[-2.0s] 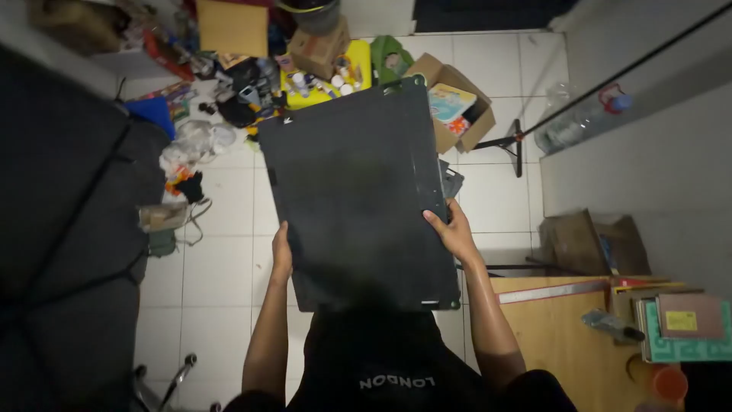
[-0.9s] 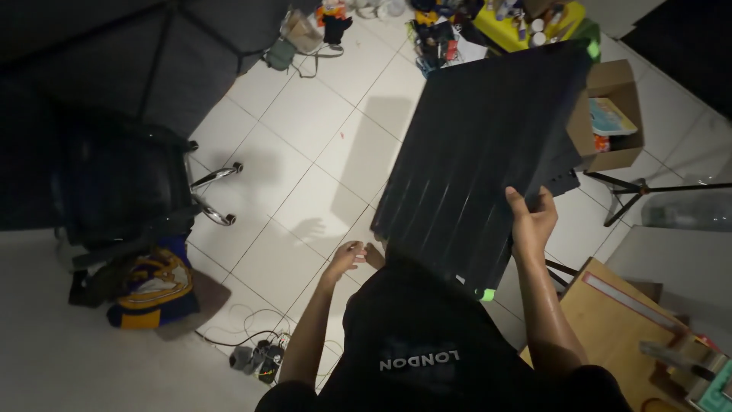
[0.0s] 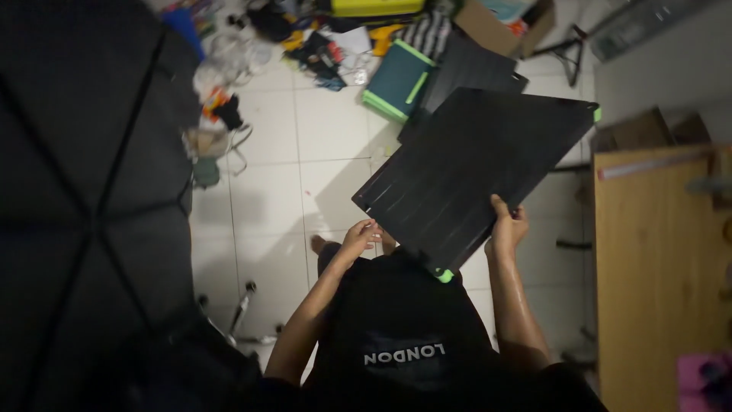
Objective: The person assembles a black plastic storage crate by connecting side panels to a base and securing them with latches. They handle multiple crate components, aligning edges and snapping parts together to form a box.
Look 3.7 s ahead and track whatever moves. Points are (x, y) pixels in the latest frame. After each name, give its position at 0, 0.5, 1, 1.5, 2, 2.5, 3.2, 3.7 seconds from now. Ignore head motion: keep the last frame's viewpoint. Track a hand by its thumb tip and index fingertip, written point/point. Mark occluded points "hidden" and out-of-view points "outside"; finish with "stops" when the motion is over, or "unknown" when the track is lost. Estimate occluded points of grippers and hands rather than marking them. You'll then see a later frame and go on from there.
black crate base with green corners: (469, 174) (441, 226) (444, 262) (440, 260) (424, 247) (411, 242) (408, 232) (404, 224)
black ribbed side panel: (471, 71) (471, 71) (471, 71) (471, 71) (471, 71) (471, 71) (471, 71) (443, 127)
left hand: (374, 225)/(375, 221) (345, 202)/(346, 189) (390, 214)/(384, 207) (399, 219)/(403, 215) (391, 210)/(400, 207) (383, 201)/(394, 198) (394, 202)/(404, 203) (422, 149)/(423, 145)
right hand: (496, 195)/(501, 193) (427, 256)/(430, 255) (407, 279)/(408, 277) (404, 264)/(404, 264) (391, 246)/(393, 249) (374, 236)/(373, 234) (397, 221)/(397, 219) (412, 173)/(413, 169)

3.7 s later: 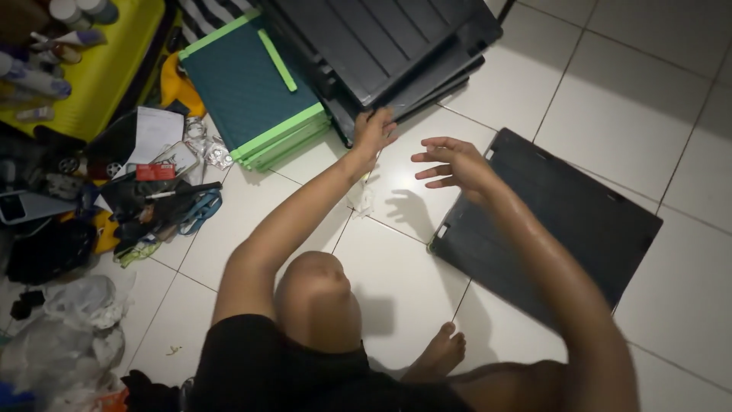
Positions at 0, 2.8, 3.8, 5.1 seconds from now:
black crate base with green corners: (547, 227) (528, 237) (598, 266) (546, 279)
black ribbed side panel: (372, 40) (665, 230) (670, 272) (634, 262)
left hand: (388, 110)/(382, 109) (448, 279)/(469, 235) (465, 273)/(489, 260) (481, 297)/(503, 260)
right hand: (431, 147)/(422, 144) outside (722, 289)/outside (666, 294)/(691, 272)

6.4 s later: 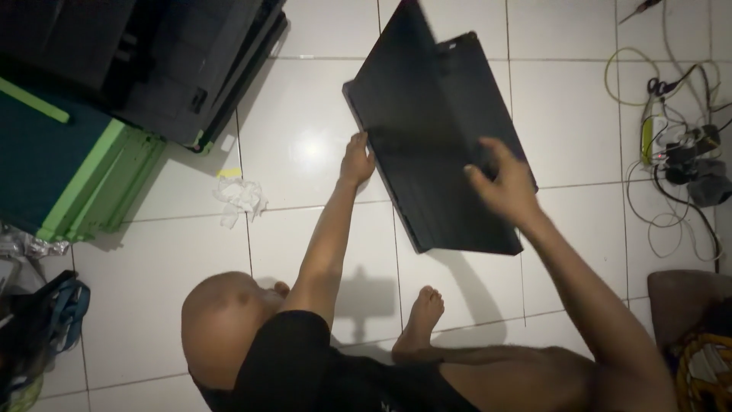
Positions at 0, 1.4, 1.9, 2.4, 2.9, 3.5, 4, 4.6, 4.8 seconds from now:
black crate base with green corners: (455, 132) (441, 146) stops
black ribbed side panel: (423, 143) (347, 133) (365, 140) (372, 141) (381, 137) (381, 145) (381, 156) (379, 152) (381, 165)
left hand: (371, 152)/(364, 132) (356, 176)/(359, 173) (357, 174)/(357, 174) (352, 124)/(343, 115) (417, 70)/(418, 25) (426, 51)/(430, 17) (436, 54)/(436, 23) (433, 47)/(435, 16) (442, 29)/outside
right hand: (468, 170)/(482, 140) (365, 188)/(367, 191) (379, 186)/(374, 189) (385, 177)/(384, 184) (383, 169)/(383, 167) (369, 124)/(374, 105) (364, 118)/(374, 108) (371, 118)/(381, 111) (373, 109)/(378, 104)

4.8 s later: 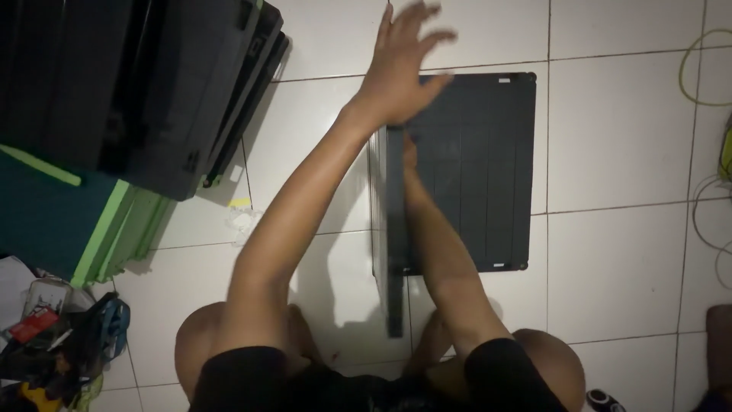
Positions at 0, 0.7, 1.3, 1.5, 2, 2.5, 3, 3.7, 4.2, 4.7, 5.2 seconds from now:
black ribbed side panel: (391, 189) (377, 188) (379, 183) (384, 182) (381, 184) (384, 189) (362, 175) (334, 268) (300, 294) stops
left hand: (445, 72)/(447, 32) (361, 131)/(350, 103) (332, 141)/(341, 115) (316, 139)/(327, 112) (326, 134)/(346, 106) (390, 164)/(372, 124) (382, 148)/(358, 89) (299, 248)/(294, 205) unknown
right hand: (382, 129)/(391, 119) (369, 203)/(394, 164) (413, 188)/(389, 167) (412, 185)/(395, 165) (442, 188)/(413, 162) (420, 181)/(393, 167) (394, 169)/(369, 167) (353, 197)/(361, 148) (342, 213)/(351, 164) (294, 262)/(294, 211) (248, 235)/(256, 200)

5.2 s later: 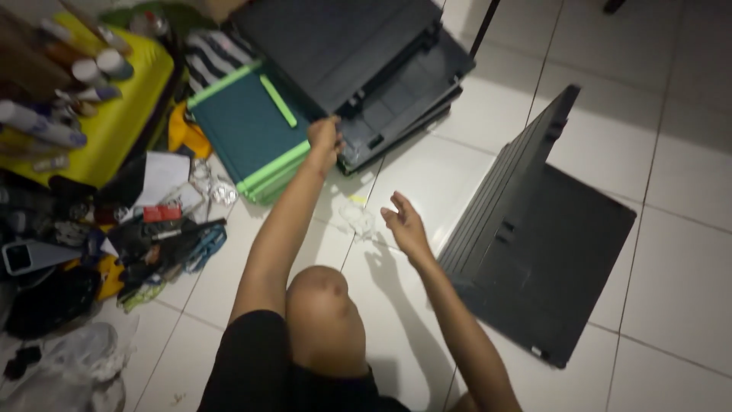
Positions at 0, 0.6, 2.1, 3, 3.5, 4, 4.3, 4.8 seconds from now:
black crate base with green corners: (540, 257) (540, 257) (540, 257) (518, 274) (552, 228) stops
black ribbed side panel: (509, 200) (509, 200) (509, 200) (524, 186) (502, 176) stops
black ribbed side panel: (337, 40) (334, 26) (457, 82) outside (602, 296) (530, 305) (527, 299) (517, 291)
left hand: (337, 115)/(335, 120) (333, 102)/(323, 116) (315, 114)/(317, 81) (501, 215)/(510, 173) (507, 157)/(497, 143) (438, 220)/(445, 216) (439, 218)/(446, 214) (431, 226)/(434, 222)
right hand: (384, 209)/(395, 192) (369, 159)/(376, 147) (645, 149)/(674, 109) outside (625, 391)/(653, 365) (572, 365)/(571, 360) (556, 356)/(561, 352) (543, 356)/(548, 351)

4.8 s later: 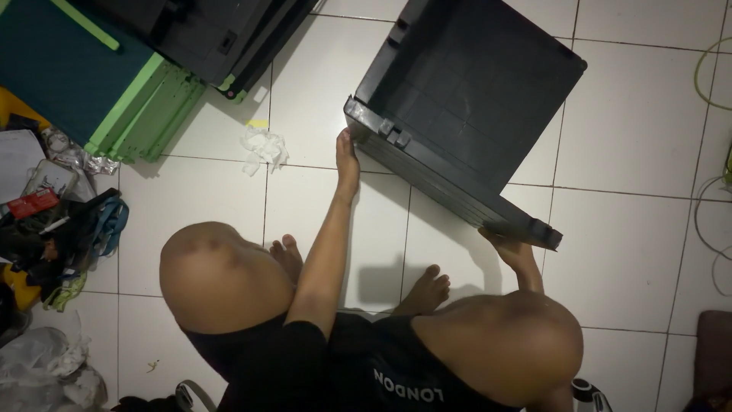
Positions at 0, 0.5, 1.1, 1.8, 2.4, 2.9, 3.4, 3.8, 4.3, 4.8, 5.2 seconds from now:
black crate base with green corners: (475, 97) (475, 97) (475, 97) (475, 97) (475, 97) (475, 97) (458, 101) (447, 102) (456, 92) (466, 103) (443, 133)
black ribbed side panel: (398, 44) (398, 44) (398, 44) (398, 44) (398, 44) (398, 44) (401, 30) (410, 11) (426, 3) (425, 13) (432, 36)
black ribbed side panel: (444, 177) (440, 175) (443, 176) (434, 166) (421, 162) (416, 154) (407, 168) (376, 161) (374, 137) (364, 143) (324, 158)
left hand: (344, 133)/(351, 127) (342, 132)/(351, 125) (342, 133)/(350, 126) (364, 165)/(365, 158) (374, 162)/(370, 157) (374, 159)/(369, 157) (350, 147)/(342, 138) (325, 102)/(326, 94) (334, 27)/(319, 11) (346, 18)/(332, 5) (328, 21)/(316, 8)
right hand: (483, 231)/(487, 224) (476, 231)/(478, 217) (481, 179)/(489, 129) (429, 167)/(441, 129) (415, 167)/(422, 133) (413, 168)/(418, 139) (368, 155)/(382, 115) (349, 142)/(361, 113) (341, 118)/(358, 92) (359, 141)/(357, 131) (338, 149)/(338, 144)

